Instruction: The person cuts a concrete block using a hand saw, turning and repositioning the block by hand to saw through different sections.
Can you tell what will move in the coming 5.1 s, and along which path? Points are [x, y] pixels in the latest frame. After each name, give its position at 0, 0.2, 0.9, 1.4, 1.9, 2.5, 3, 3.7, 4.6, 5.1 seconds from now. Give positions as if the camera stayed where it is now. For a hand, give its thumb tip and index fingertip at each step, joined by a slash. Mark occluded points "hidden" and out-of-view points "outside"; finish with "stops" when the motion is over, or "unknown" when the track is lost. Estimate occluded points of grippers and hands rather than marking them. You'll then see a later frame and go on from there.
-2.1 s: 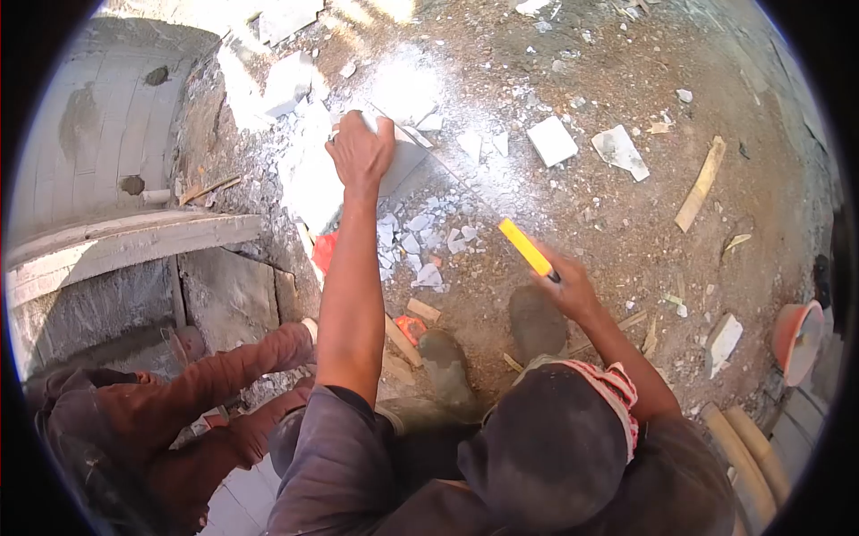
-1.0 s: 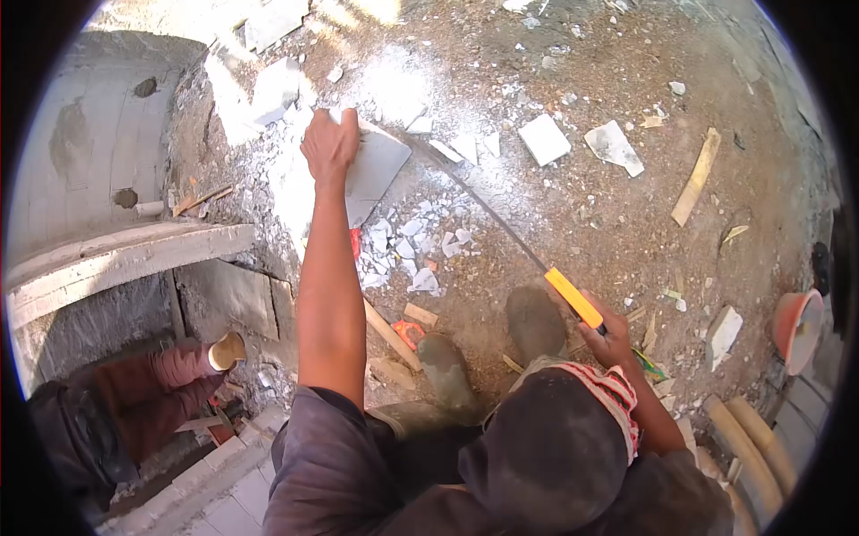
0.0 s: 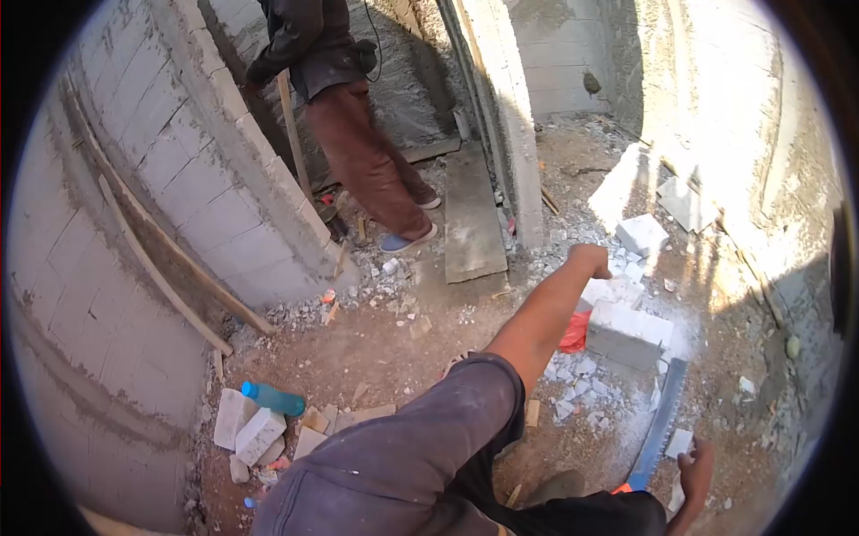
left hand: [608, 282]/[596, 269] [577, 287]/[564, 276] [585, 290]/[573, 280] stops
right hand: [679, 460]/[696, 438] [747, 343]/[750, 326] [689, 366]/[695, 359] [683, 381]/[687, 377] [683, 382]/[686, 377] [682, 379]/[687, 376] [684, 379]/[689, 376] [682, 370]/[689, 369] stops

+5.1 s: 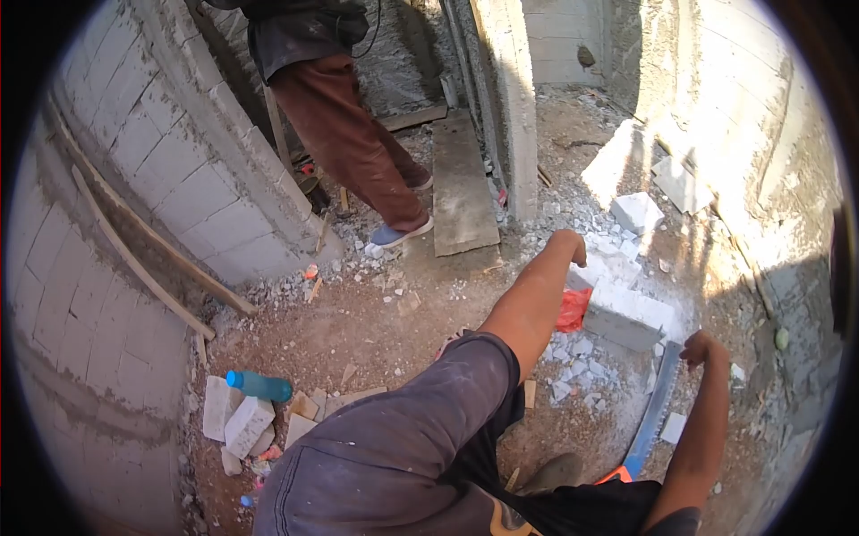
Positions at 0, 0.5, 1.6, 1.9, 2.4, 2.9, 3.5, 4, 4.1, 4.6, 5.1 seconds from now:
right hand: [682, 358]/[688, 357] [683, 354]/[688, 353] [672, 351]/[670, 348] [672, 357]/[671, 353] [669, 358]/[670, 355] [669, 355]/[667, 354] [666, 354]/[667, 352] [667, 352]/[666, 353] [667, 352]/[666, 352] [670, 352]/[669, 353] [677, 360]/[683, 360]

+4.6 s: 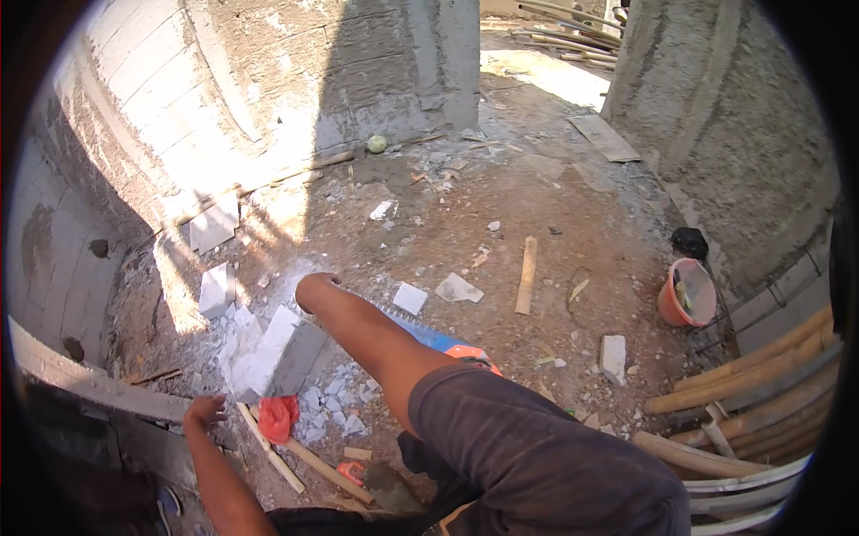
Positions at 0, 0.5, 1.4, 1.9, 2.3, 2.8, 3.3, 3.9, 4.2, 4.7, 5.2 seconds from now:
right hand: [319, 316]/[323, 313] [338, 297]/[341, 288] [326, 305]/[321, 294] [327, 304]/[323, 293] [326, 304]/[322, 291] [323, 304]/[324, 293] [327, 300]/[321, 289] [327, 299]/[321, 289] [326, 302]/[320, 290] [326, 305]/[320, 294] [326, 304]/[328, 295]

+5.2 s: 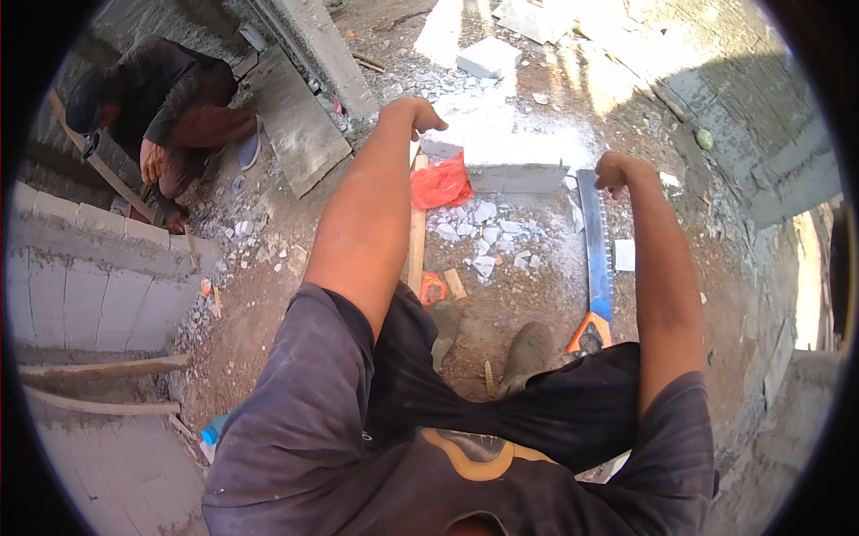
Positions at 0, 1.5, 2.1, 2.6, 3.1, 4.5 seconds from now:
large speckled white concrete block: [514, 165] [514, 165] [514, 165] [514, 165] [514, 165] [528, 188]
left hand: [445, 130]/[427, 127] [447, 133]/[431, 129] [447, 134]/[430, 127] [444, 130]/[424, 127] [458, 121]/[442, 103] [516, 216]/[527, 175]
right hand: [601, 186]/[605, 181] [603, 185]/[603, 171] [602, 183]/[603, 173] [601, 184]/[605, 176] [646, 195]/[650, 192] [576, 355]/[586, 342]

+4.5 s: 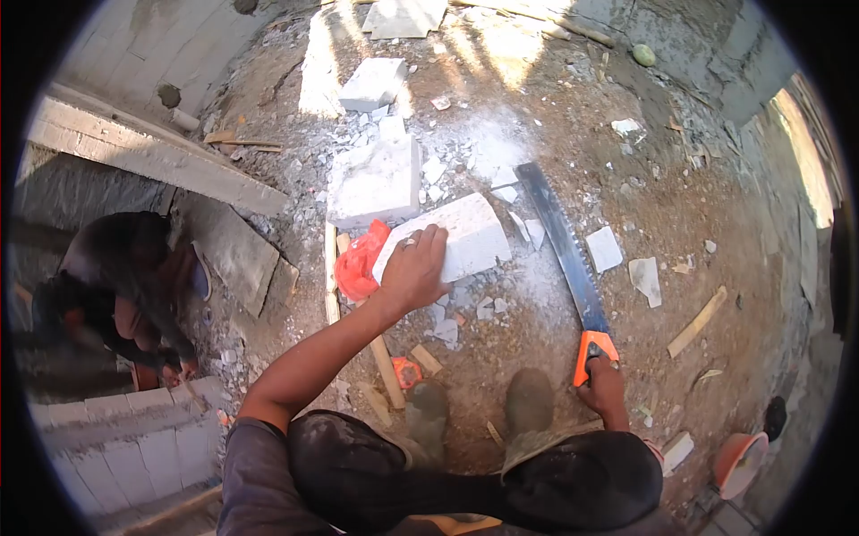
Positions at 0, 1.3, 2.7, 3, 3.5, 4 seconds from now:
hand saw with orange handle: [574, 268] [525, 268] [639, 244] [592, 267] [545, 335] [622, 267]
large speckled white concrete block: [450, 241] [452, 215] [452, 210] [442, 207] [419, 194] [419, 194]
small square white offcut: [604, 249] [604, 249] [643, 249] [636, 248] stops
left hand: [447, 283]/[439, 231] [440, 239]/[434, 193] [438, 235]/[432, 186] [431, 229]/[423, 179] [417, 191]/[399, 169] [417, 192]/[393, 168]
right hand: [581, 385]/[588, 369] [545, 353]/[552, 347] [621, 330]/[624, 329] [613, 373]/[614, 374] [621, 424]/[626, 428] [664, 346]/[665, 350]

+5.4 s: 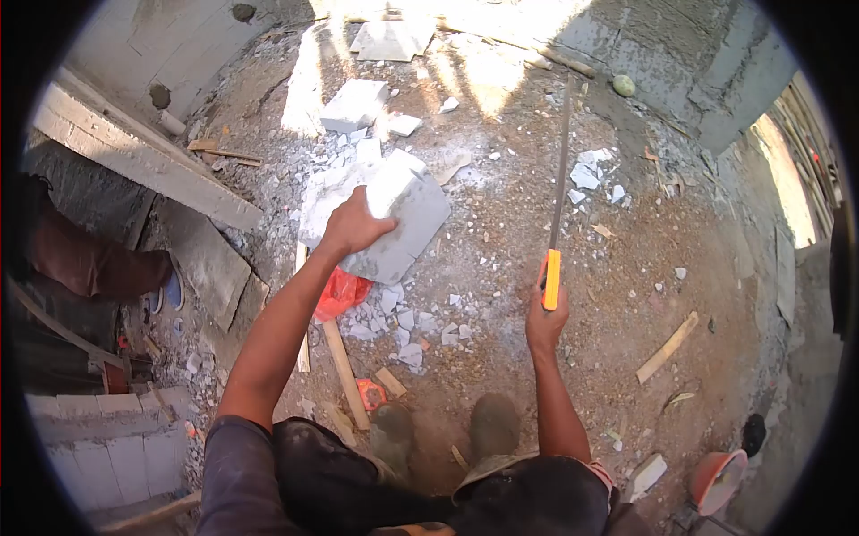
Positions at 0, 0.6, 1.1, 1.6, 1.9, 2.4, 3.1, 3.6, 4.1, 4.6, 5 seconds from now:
hand saw with orange handle: [558, 208] [472, 176] [644, 305] [635, 302] [636, 306] [635, 305] [634, 304] [635, 302] [634, 304] [636, 304] [657, 301]
large speckled white concrete block: [396, 217] [398, 220] [399, 221] [455, 276] [463, 287] stops
chipped white concrete block: [329, 198] [329, 198] [329, 198] [329, 198] [329, 198] [342, 207] [341, 205] [341, 207] [342, 187] [327, 169] [359, 185]
left hand: [393, 224]/[365, 197] [398, 223]/[370, 196] [396, 223]/[371, 198] [423, 251]/[407, 231] [337, 236]/[312, 231] [353, 242]/[337, 215] [381, 235]/[398, 220] [383, 239]/[383, 233] [345, 225]/[335, 190] [328, 198]/[291, 175] [361, 170]/[324, 137]
right hand: [536, 287]/[545, 287] [490, 254]/[497, 250] [597, 360]/[607, 360] [576, 368]/[592, 361] [577, 373]/[593, 363] [576, 373]/[593, 362] [574, 371]/[586, 369] [574, 373]/[588, 365] [577, 376]/[593, 366] [580, 376]/[594, 364] [629, 370]/[632, 369]

